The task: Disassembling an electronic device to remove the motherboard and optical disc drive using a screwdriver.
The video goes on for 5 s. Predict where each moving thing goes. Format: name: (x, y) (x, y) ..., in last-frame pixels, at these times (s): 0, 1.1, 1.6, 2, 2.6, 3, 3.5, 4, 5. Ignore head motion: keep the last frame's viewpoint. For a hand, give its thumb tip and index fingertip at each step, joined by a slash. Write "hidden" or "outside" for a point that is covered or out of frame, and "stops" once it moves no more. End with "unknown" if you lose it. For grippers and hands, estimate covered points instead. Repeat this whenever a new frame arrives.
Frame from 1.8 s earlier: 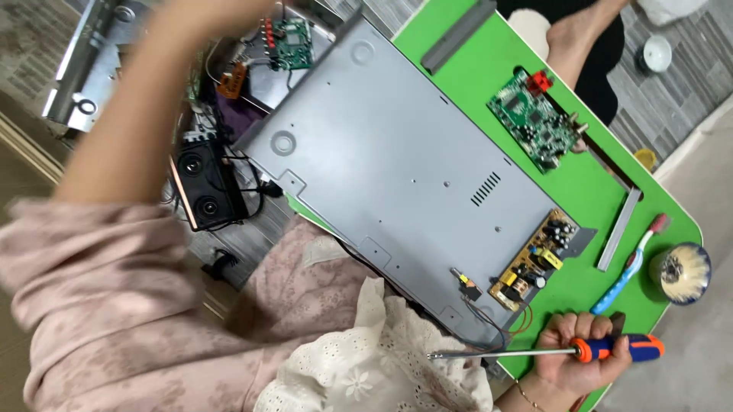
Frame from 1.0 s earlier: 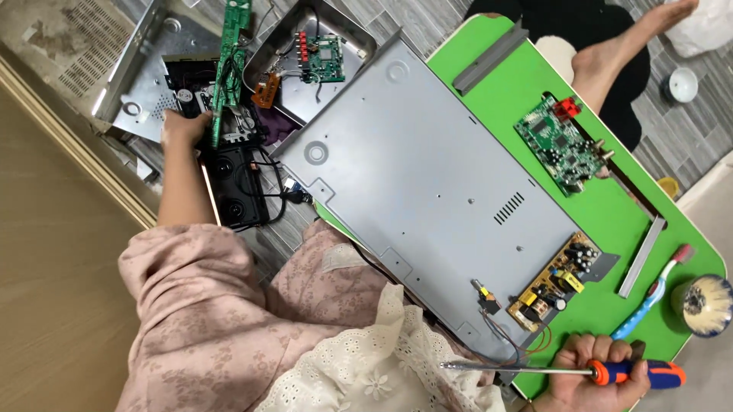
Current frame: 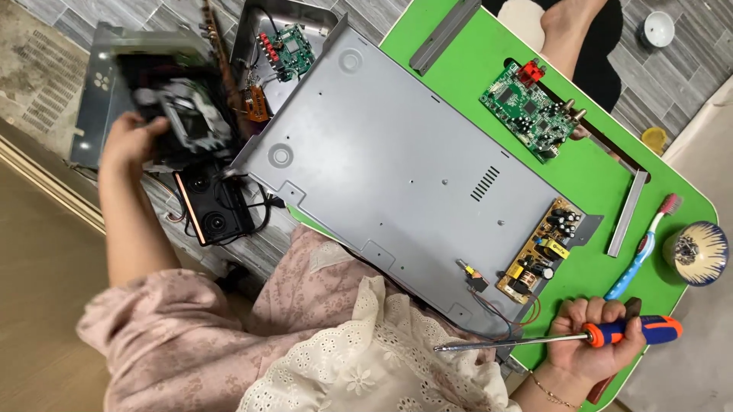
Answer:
black optical disc drive: (181, 103) (305, 83) (374, 146) (361, 131) (362, 127) (366, 125) (366, 138) stops
long green and brown circuit board: (223, 66) (239, 60) stops
left hand: (162, 122)/(149, 121) (241, 85)/(241, 64) (374, 209)/(378, 170) (378, 203)/(379, 158) (387, 192)/(384, 151) (390, 186)/(383, 148) (303, 130)/(301, 115) (318, 126)/(310, 118) (319, 120)/(313, 122)

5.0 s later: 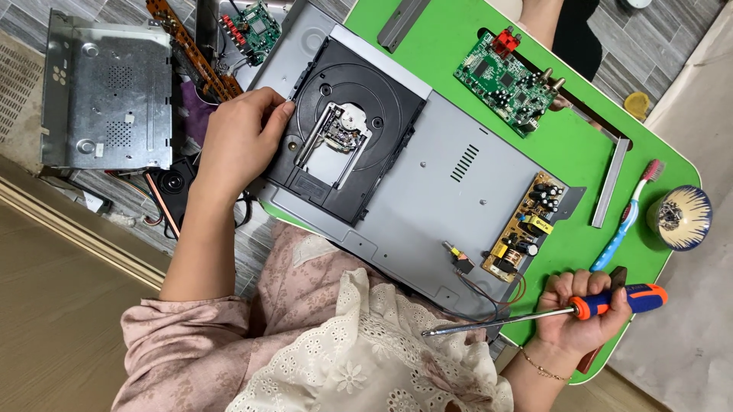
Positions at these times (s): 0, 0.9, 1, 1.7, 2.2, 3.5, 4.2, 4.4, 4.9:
blue and orange screwdriver: (577, 308) (579, 305) (579, 307) (581, 309) (580, 310) (577, 310) (589, 313) (594, 323) (596, 348)
black optical disc drive: (344, 126) (346, 124) (346, 125) (345, 123) (368, 129) (538, 232) (497, 245) (525, 255) (540, 280)
left hand: (286, 109)/(280, 112) (297, 109)/(282, 108) (291, 107)/(279, 110) (300, 121)/(292, 112) (323, 137)/(306, 121) (488, 248)/(516, 194) (458, 220)/(492, 198) (455, 201)/(476, 183) (514, 238)/(522, 204)
right hand: (622, 293)/(600, 293) (623, 288)/(604, 289) (624, 290)/(603, 291) (626, 294)/(603, 293) (624, 295)/(602, 294) (603, 294)/(591, 280) (592, 331)/(565, 268) (594, 344)/(572, 270) (582, 381)/(579, 292)

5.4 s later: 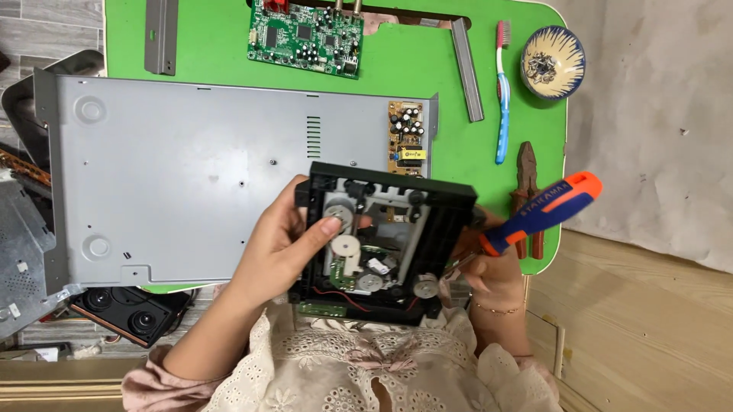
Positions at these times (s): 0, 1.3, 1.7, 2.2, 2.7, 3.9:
blue and orange screwdriver: (490, 244) (477, 227) (479, 226) (481, 227) stops
black optical disc drive: (384, 243) (376, 259) (379, 256) (378, 259) (378, 261) (378, 266)
left hand: (339, 217)/(341, 200) (345, 224)/(345, 205) (342, 235)/(333, 217) (355, 222)/(352, 208) (361, 230)/(355, 218) (346, 234)/(350, 213)
right hand: (470, 269)/(468, 211) (411, 284)/(401, 234) (414, 283)/(403, 232) (415, 283)/(404, 233) (414, 287)/(401, 235) (415, 292)/(398, 238)

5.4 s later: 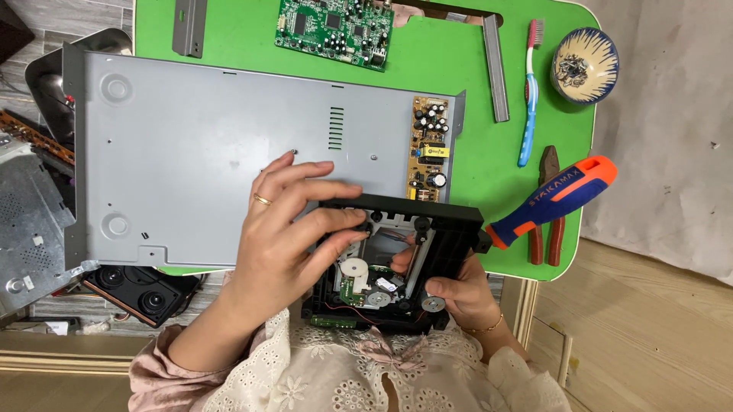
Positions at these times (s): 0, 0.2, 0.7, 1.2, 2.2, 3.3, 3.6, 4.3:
blue and orange screwdriver: (496, 237) (495, 237) (496, 236) (494, 237) (484, 232) (480, 227) (481, 228) (486, 227)
black optical disc drive: (393, 263) (393, 261) (392, 261) (391, 261) (380, 266) (375, 268) (377, 266) (382, 260)
left hand: (365, 239)/(360, 221) (363, 232)/(355, 216) (361, 228)/(354, 221) (352, 228)/(346, 218) (401, 233)/(409, 216) (390, 241)/(401, 218) (393, 241)/(405, 215) (352, 220)/(346, 205)
right hand: (428, 292)/(415, 236) (427, 292)/(413, 237) (429, 293)/(415, 235) (427, 293)/(412, 235) (415, 287)/(402, 248) (413, 283)/(398, 244) (412, 286)/(399, 244) (419, 282)/(404, 229)

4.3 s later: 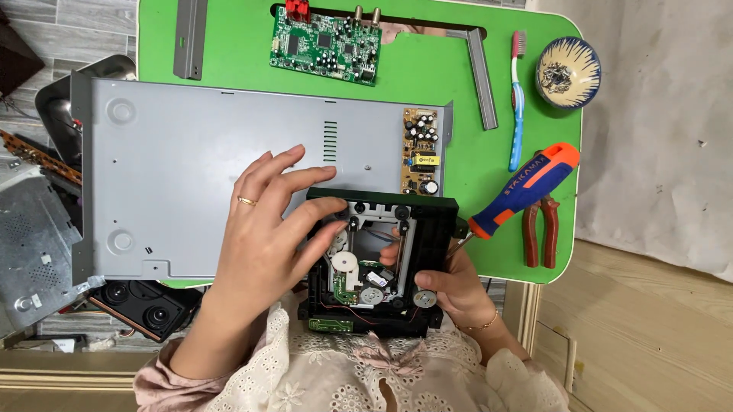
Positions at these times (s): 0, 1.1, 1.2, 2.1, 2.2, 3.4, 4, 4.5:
left hand: (344, 224)/(338, 209) (391, 228)/(406, 196) (384, 227)/(402, 198) (387, 220)/(402, 198) (388, 219)/(401, 199) (383, 212)/(394, 197) (392, 200)/(388, 193) (391, 187)/(390, 200)
right hand: (413, 284)/(399, 233) (415, 283)/(397, 244) (415, 284)/(396, 246) (411, 282)/(394, 246) (412, 283)/(394, 243) (410, 275)/(396, 234) (411, 273)/(395, 241) (411, 269)/(397, 237)

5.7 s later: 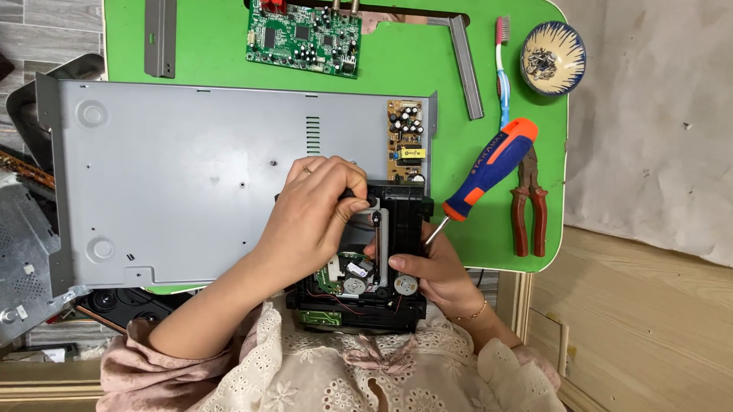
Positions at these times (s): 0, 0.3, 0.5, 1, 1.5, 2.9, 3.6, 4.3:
left hand: (368, 198)/(362, 200) (364, 195)/(359, 197) (363, 193)/(357, 195) (374, 198)/(371, 192) (366, 199)/(375, 176) (388, 260)/(392, 243) (212, 128)/(207, 104) (174, 8)/(166, 5)
right hand: (392, 267)/(385, 242) (385, 268)/(387, 241) (382, 270)/(388, 242) (383, 266)/(389, 241) (390, 265)/(385, 225) (391, 273)/(397, 245) (398, 267)/(382, 220) (397, 267)/(383, 219)

